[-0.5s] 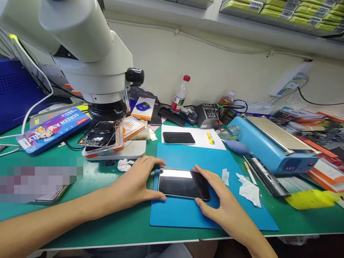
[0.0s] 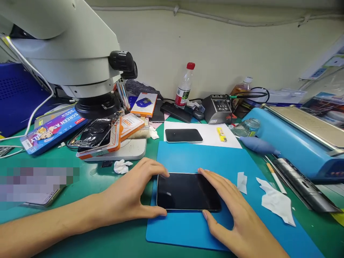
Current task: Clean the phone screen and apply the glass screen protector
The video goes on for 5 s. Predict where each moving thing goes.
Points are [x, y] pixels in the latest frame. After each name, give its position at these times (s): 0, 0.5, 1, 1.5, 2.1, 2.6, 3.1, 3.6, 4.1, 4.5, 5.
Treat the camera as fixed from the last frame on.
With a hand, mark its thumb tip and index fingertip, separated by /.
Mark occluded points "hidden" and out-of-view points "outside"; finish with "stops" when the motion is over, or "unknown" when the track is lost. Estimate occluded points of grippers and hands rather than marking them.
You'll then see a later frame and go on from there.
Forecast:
clear glass screen protector: [188, 192] [178, 195] stops
left hand: [164, 212]/[169, 177] [166, 219]/[168, 171] [166, 223]/[169, 171] [167, 220]/[170, 169] [167, 221]/[170, 170] [167, 219]/[170, 175] stops
right hand: [207, 203]/[203, 171] [183, 214]/[162, 203] [187, 203]/[171, 184] [188, 209]/[168, 197] [191, 205]/[172, 193] [212, 201]/[198, 195] [220, 199]/[206, 186] [211, 218]/[192, 198] [216, 217]/[199, 194] [218, 215]/[200, 192] [211, 218]/[191, 193]

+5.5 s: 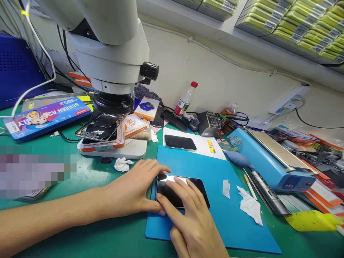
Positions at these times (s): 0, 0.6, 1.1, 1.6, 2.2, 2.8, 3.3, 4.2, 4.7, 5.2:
left hand: [165, 211]/[171, 175] [166, 215]/[172, 171] [165, 216]/[170, 167] [164, 214]/[170, 165] [160, 205]/[170, 166] [162, 203]/[172, 173] [163, 208]/[173, 174] [166, 211]/[173, 172] [164, 208]/[172, 171] [163, 207]/[174, 169]
right hand: [180, 216]/[157, 193] [181, 211]/[161, 192] [197, 195]/[182, 177] [192, 192]/[177, 175] [174, 201]/[158, 180] [211, 181]/[201, 174] [210, 177]/[201, 174] [202, 173]/[197, 173] [205, 172]/[200, 171] [205, 166]/[202, 172]

